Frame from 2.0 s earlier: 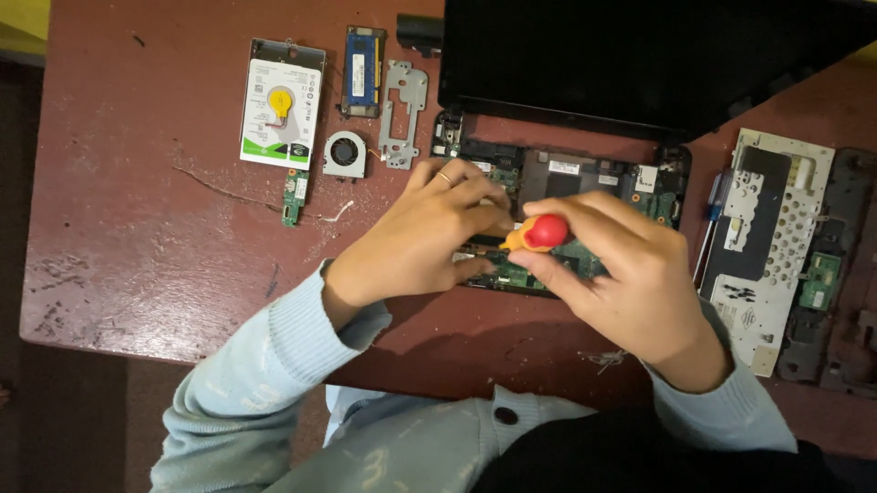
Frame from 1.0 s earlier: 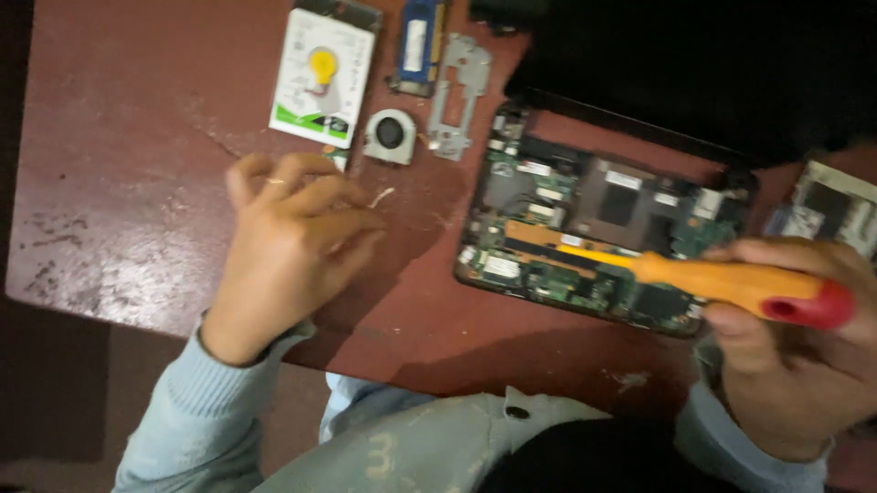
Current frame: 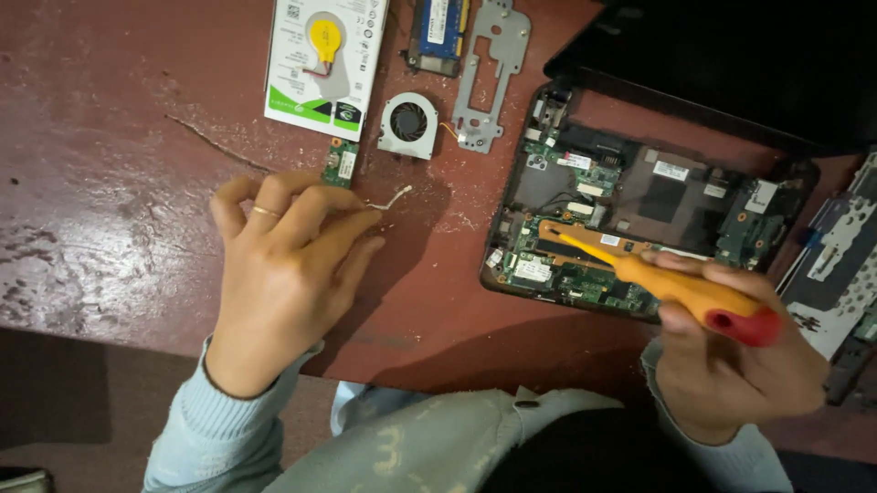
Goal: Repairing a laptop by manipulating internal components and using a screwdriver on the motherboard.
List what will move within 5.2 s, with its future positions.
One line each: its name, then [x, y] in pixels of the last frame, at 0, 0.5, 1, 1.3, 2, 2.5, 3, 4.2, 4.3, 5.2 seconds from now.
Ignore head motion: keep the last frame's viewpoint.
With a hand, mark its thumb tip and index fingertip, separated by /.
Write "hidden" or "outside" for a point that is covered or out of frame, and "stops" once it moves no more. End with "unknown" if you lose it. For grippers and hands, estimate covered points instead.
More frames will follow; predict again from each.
orange screwdriver with red cap: [665, 283] [665, 284] [640, 299] [644, 283] [676, 335] [708, 330] [661, 340] [671, 341] [661, 331] [717, 305]
left hand: [378, 226]/[374, 214] [417, 259]/[407, 234] [427, 275]/[421, 251] [441, 277]/[440, 259] [612, 286]/[659, 272] [627, 300]/[661, 269] [631, 308]/[629, 274] [629, 312]/[640, 271] [634, 307]/[628, 261] [563, 255]/[572, 232]
right hand: [662, 304]/[693, 279] [656, 301]/[683, 282] [630, 341]/[646, 360] [639, 302]/[687, 282] [644, 341]/[643, 310] [705, 339]/[712, 298] [623, 355]/[644, 313] [633, 378]/[655, 317] [626, 334]/[648, 314] [672, 317]/[751, 262]

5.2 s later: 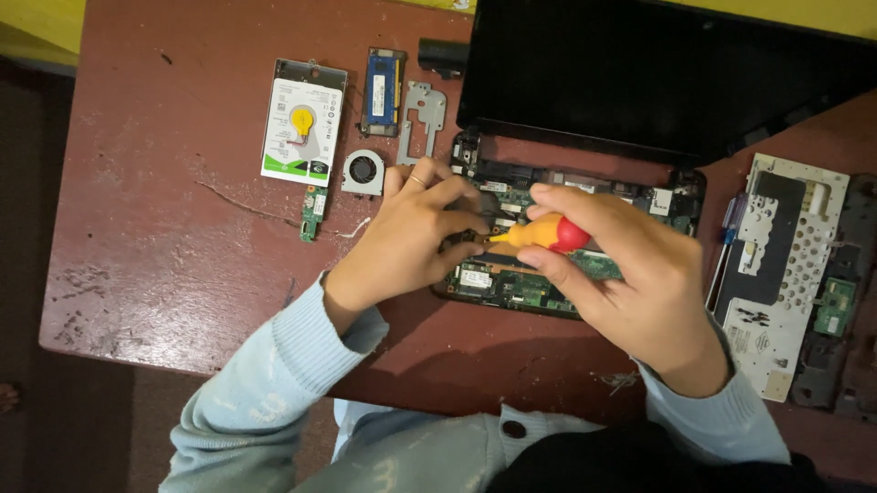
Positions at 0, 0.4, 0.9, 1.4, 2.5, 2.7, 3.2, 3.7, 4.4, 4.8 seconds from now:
orange screwdriver with red cap: [540, 234] [635, 232] [652, 247] [607, 314] [541, 313] [524, 311] [508, 294] [501, 285] [522, 284] [525, 276]
left hand: [485, 250]/[487, 230] [399, 238]/[390, 237] [337, 248]/[334, 252] [366, 276]/[384, 255] [465, 321]/[477, 296] [465, 322]/[475, 298] [459, 291]/[484, 267] [508, 316]/[516, 270] [513, 316]/[532, 272] [515, 308]/[522, 275]
right hand: [522, 254]/[541, 194] [643, 253]/[650, 213] [693, 244]/[685, 231] [635, 315]/[640, 293] [548, 349]/[552, 317] [524, 337]/[535, 315] [501, 330]/[524, 271] [514, 302]/[512, 276] [526, 301]/[527, 266] [518, 295]/[531, 250]

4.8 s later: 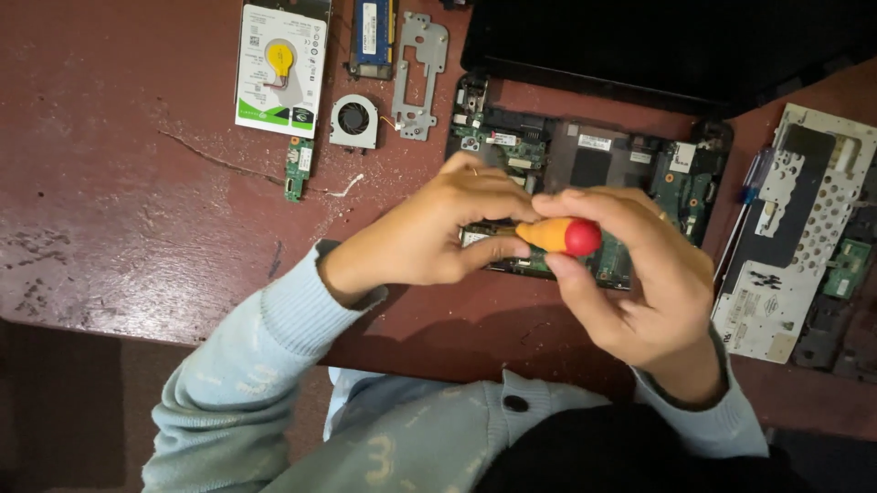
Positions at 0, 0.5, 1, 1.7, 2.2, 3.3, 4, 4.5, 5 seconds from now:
orange screwdriver with red cap: [551, 236] [587, 237] [648, 250] [584, 224] [538, 241] [495, 245] [487, 267] [498, 245] [500, 257]
left hand: [535, 270]/[544, 234] [480, 244]/[506, 204] [470, 228]/[465, 219] [304, 190]/[308, 209] [310, 191]/[314, 202] [336, 206]/[320, 200] [493, 277]/[490, 242] [490, 272]/[517, 232] [494, 283]/[513, 235]
right hand: [541, 256]/[560, 206] [579, 238]/[607, 208] [669, 254]/[718, 230] [610, 223]/[648, 193] [540, 247]/[581, 229] [488, 267]/[506, 231] [474, 304]/[469, 240] [503, 265]/[490, 230] [479, 305]/[487, 225]

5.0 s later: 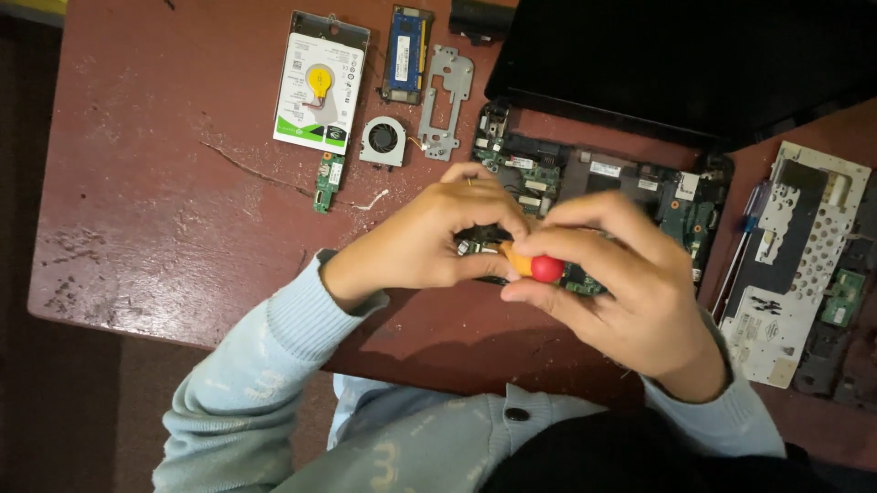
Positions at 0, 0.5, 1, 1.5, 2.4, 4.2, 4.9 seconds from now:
orange screwdriver with red cap: [529, 263] [530, 259] [529, 258] [527, 242] [597, 262] [851, 333] [716, 268]
left hand: [517, 290]/[536, 247] [516, 281]/[535, 253] [517, 286]/[525, 241] [518, 276]/[526, 242] [463, 240]/[453, 238] [436, 250]/[436, 218] [495, 261]/[500, 227]
right hand: [507, 308]/[518, 233] [522, 290]/[525, 226] [507, 304]/[524, 226] [524, 266]/[534, 208] [614, 290]/[624, 227] outside [740, 248]/[755, 229]

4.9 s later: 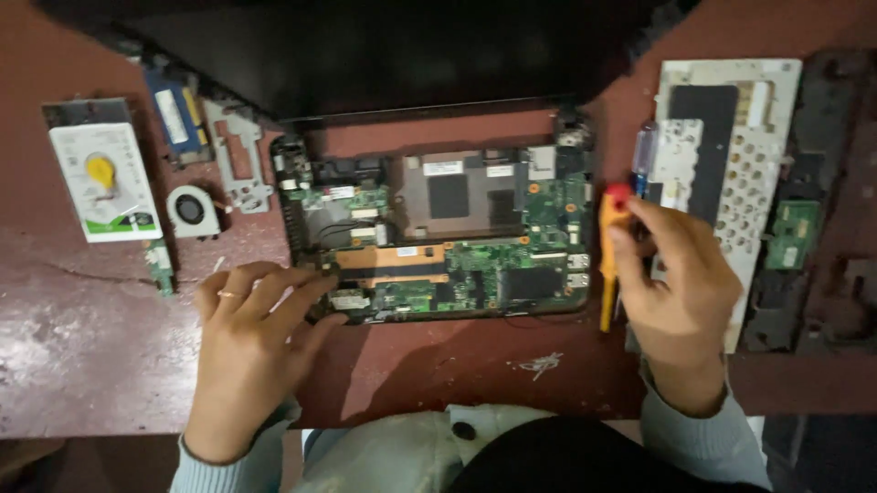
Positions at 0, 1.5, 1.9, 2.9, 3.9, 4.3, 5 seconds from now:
copper heatsink plate with black strip: [392, 263] [392, 263] [392, 263] [397, 272] [225, 296] [234, 328] [263, 310]
small wireless card with white label: [349, 300] [192, 281] [205, 278] stops
left hand: [341, 314]/[329, 280] [156, 275]/[149, 276] [162, 264]/[162, 274] [366, 282]/[343, 261] [197, 314]/[158, 285] [205, 330]/[178, 345] [252, 360]/[253, 325]
right hand: [619, 229]/[633, 200] [467, 277]/[475, 268] [477, 273]/[480, 266] [445, 296]/[450, 274] [459, 294]/[472, 272] [454, 297]/[470, 275] [462, 290]/[474, 273]

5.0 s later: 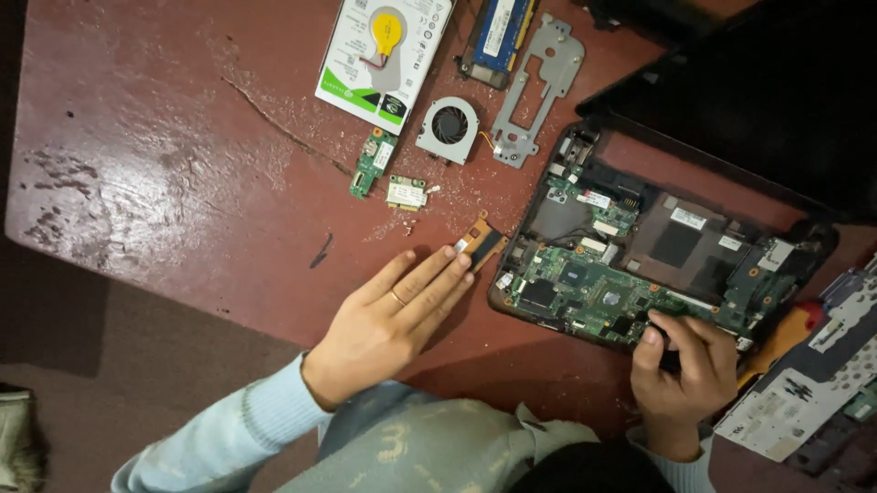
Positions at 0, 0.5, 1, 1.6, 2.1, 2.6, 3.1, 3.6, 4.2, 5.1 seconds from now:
orange screwdriver with red cap: [774, 345] [774, 345] [774, 345] [774, 345] [774, 345] [789, 339] [795, 475] [743, 451] outside [665, 313]
copper heatsink plate with black strip: [462, 257] [453, 216] stops
left hand: [445, 305]/[470, 273] [464, 278]/[461, 234] [502, 313]/[516, 283] [523, 301]/[523, 280] [530, 312]/[530, 276] [570, 358]/[604, 340] [616, 391]/[657, 376] [623, 389]/[661, 373] [612, 392]/[655, 379] [520, 325]/[537, 306]
right hand: [656, 329]/[655, 313] [655, 330]/[656, 316] [700, 362]/[686, 345] [695, 373]/[701, 371] [711, 384]/[719, 380] [781, 340]/[838, 328] [792, 482]/outside [766, 492]/[779, 465] outside [643, 318]/[767, 348]

